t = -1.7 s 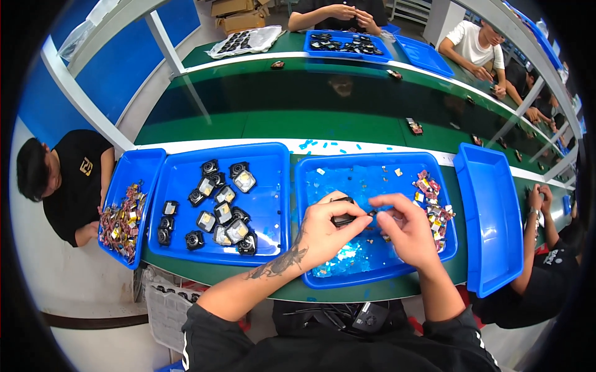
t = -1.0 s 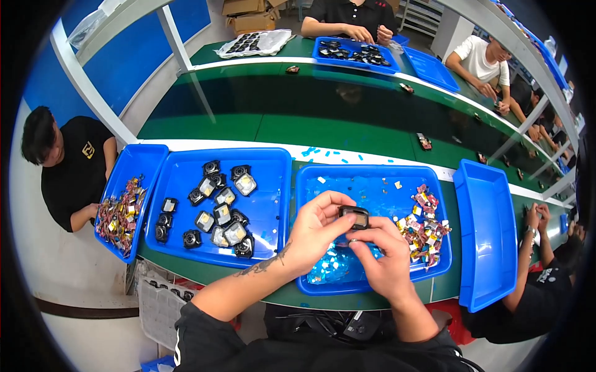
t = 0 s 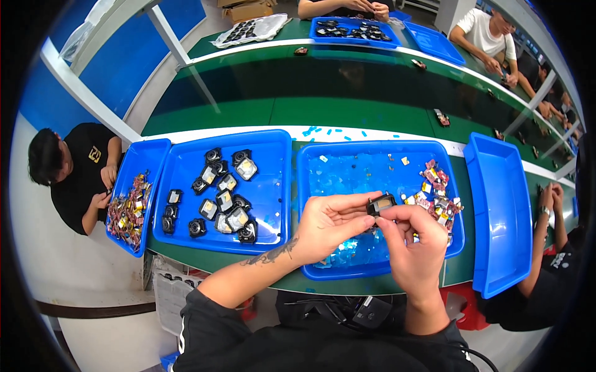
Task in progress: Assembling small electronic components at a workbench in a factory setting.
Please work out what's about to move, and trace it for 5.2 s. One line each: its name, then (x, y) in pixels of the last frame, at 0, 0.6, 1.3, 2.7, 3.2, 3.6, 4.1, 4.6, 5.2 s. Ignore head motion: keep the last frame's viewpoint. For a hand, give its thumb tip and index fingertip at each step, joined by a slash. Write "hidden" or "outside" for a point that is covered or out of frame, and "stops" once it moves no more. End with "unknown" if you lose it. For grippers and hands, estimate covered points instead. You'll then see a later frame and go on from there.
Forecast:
black square device casing: (381, 205) (389, 206) (369, 198) (365, 224) (357, 215) (367, 201) (346, 202) (390, 114) (404, 115)
red circuit board with wired battery: (379, 223) (397, 223) (392, 219) (370, 236) (360, 225) (371, 216) (346, 219) (387, 108) (403, 110)
black square device casing: (247, 169) (247, 169) (247, 169) (247, 169) (247, 169) (247, 169) (247, 169) (277, 161) (321, 151)
left hand: (369, 222)/(377, 193) (367, 228)/(378, 201) (356, 213)/(373, 197) (360, 239)/(370, 228) (367, 231)/(372, 225) (369, 225)/(378, 200) (367, 222)/(376, 202) (244, 178)/(254, 155) (319, 142)/(325, 140)
right hand: (382, 221)/(389, 215) (379, 219)/(393, 223) (374, 219)/(387, 209) (386, 235)/(386, 229) (384, 229)/(391, 219) (385, 220)/(400, 204) (378, 215)/(390, 188) (387, 119)/(399, 105) (438, 151)/(441, 150)

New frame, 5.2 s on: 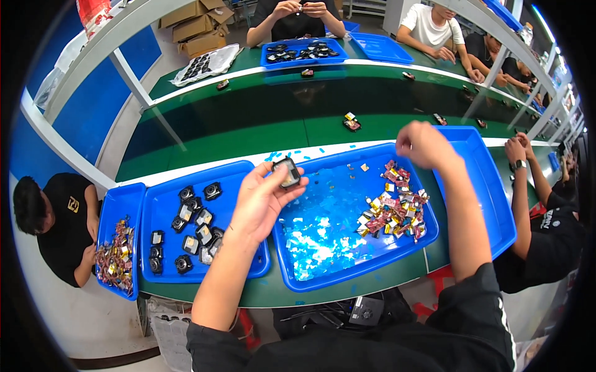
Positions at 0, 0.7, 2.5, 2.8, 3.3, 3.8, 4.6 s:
black square device casing: (287, 173) (324, 196) (316, 200) (328, 213) (333, 206) (337, 204) (341, 205)
red circuit board with wired battery: hidden (363, 220) (362, 217) (337, 222) (342, 224) (346, 220) (347, 227)
left hand: (284, 165)/(289, 162) (345, 225)/(347, 208) (328, 216)/(325, 192) (324, 222)/(320, 203) (333, 223)/(334, 191) (331, 220)/(335, 189) (336, 225)/(340, 195)
right hand: (399, 151)/(403, 149) (357, 213)/(361, 206) (360, 203)/(353, 191) (347, 216)/(343, 207) (344, 215)/(342, 207) (347, 219)/(345, 209) (351, 213)/(348, 213)

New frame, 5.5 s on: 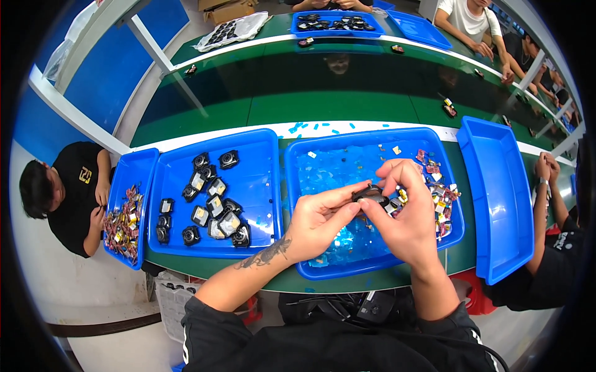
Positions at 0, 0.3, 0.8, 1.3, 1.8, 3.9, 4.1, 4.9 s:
black square device casing: (370, 195) (361, 180) (359, 193) (363, 202) (361, 191) (384, 94) stops
red circuit board with wired battery: (370, 215) (372, 200) (370, 213) (371, 207) (367, 202) (380, 90) stops
black square device casing: (229, 159) (229, 159) (229, 159) (229, 159) (229, 159) (215, 169) (227, 170) (327, 165)
left hand: (355, 209)/(366, 182) (349, 191)/(353, 163) (360, 213)/(373, 193) (366, 217)/(371, 207) (364, 214)/(370, 185) (101, 334)/(91, 323) (194, 175)/(176, 156) (338, 174)/(344, 149)
right hand: (367, 202)/(389, 191) (386, 206)/(392, 187) (384, 207)/(379, 199) (381, 213)/(386, 205) (376, 210)/(392, 197) (247, 166)/(246, 151) (236, 156)/(245, 157) (431, 151)/(431, 150)

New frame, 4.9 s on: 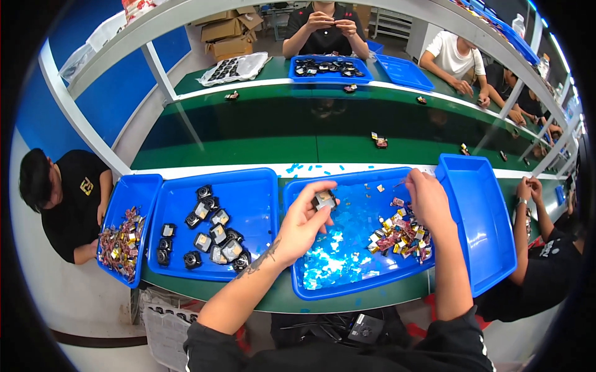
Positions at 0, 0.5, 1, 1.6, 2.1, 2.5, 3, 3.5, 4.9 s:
black square device casing: (324, 200) (335, 219) (322, 214) (328, 205) (345, 212) (348, 211) (352, 214) (347, 204) (356, 237)
red circuit board with wired battery: (402, 189) (371, 241) (377, 240) (379, 236) (356, 238) (355, 238) (353, 242) (344, 233) (361, 239)
left hand: (331, 208)/(335, 187) (358, 243)/(359, 234) (352, 228)/(351, 222) (336, 221)/(341, 193) (347, 230)/(353, 204) (349, 232)/(355, 207) (348, 236)/(356, 212) (339, 224)/(344, 199) (355, 250)/(358, 243)
right hand: (411, 186)/(412, 186) (361, 228)/(368, 222) (372, 230)/(376, 225) (377, 224)/(376, 215) (362, 226)/(362, 220) (358, 227)/(358, 221) (357, 229)/(362, 228) (342, 247)/(351, 236) (366, 250)/(371, 239)

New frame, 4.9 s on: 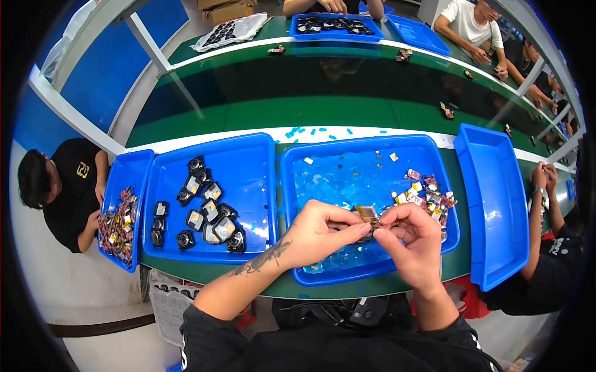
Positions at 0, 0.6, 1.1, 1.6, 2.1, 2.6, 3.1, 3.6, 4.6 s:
black square device casing: (365, 223) (365, 211) (363, 204) outside hidden hidden hidden hidden hidden
red circuit board with wired battery: (371, 219) (374, 207) (374, 199) outside hidden hidden hidden hidden hidden
black square device casing: (210, 210) (210, 210) (210, 210) (210, 210) (210, 210) (210, 210) (199, 214) (190, 218) (343, 195)
red circuit board with wired battery: hidden hidden hidden hidden hidden hidden hidden (420, 173) (391, 223)
left hand: (363, 231)/(367, 222) (363, 224)/(368, 186) (361, 221)/(352, 184) (373, 239)/(369, 202) (383, 254)/(409, 236) (371, 259)/(395, 251) (231, 184)/(226, 170) (201, 223)/(185, 207) (367, 211)/(366, 204)
right hand: (376, 233)/(382, 221) (372, 218)/(388, 202) (368, 215)/(378, 188) unknown

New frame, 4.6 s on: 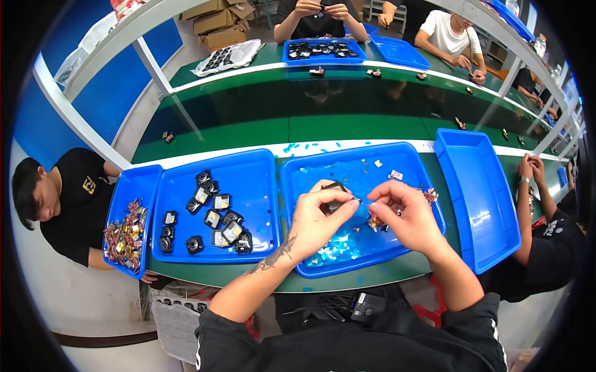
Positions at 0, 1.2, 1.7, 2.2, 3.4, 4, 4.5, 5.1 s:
black square device casing: (333, 195) (334, 207) (333, 206) (330, 206) (349, 194) (353, 199) (341, 186) (347, 212)
red circuit board with wired battery: (377, 216) (373, 214) (367, 212) (373, 216) (354, 214) (351, 220) (359, 205) (363, 218)
left hand: (355, 207)/(354, 202) (354, 219)/(352, 211) (351, 216)/(350, 210) (351, 212)/(350, 210) (348, 211)/(353, 187) (346, 211)/(353, 190) (338, 207)/(344, 179) (343, 220)/(347, 213)
right hand: (372, 205)/(371, 199) (371, 199)/(371, 192) (356, 207)/(358, 205) (370, 197)/(361, 186) (355, 205)/(354, 200) (358, 205)/(368, 197) (359, 214)/(365, 207) (374, 214)/(369, 210)

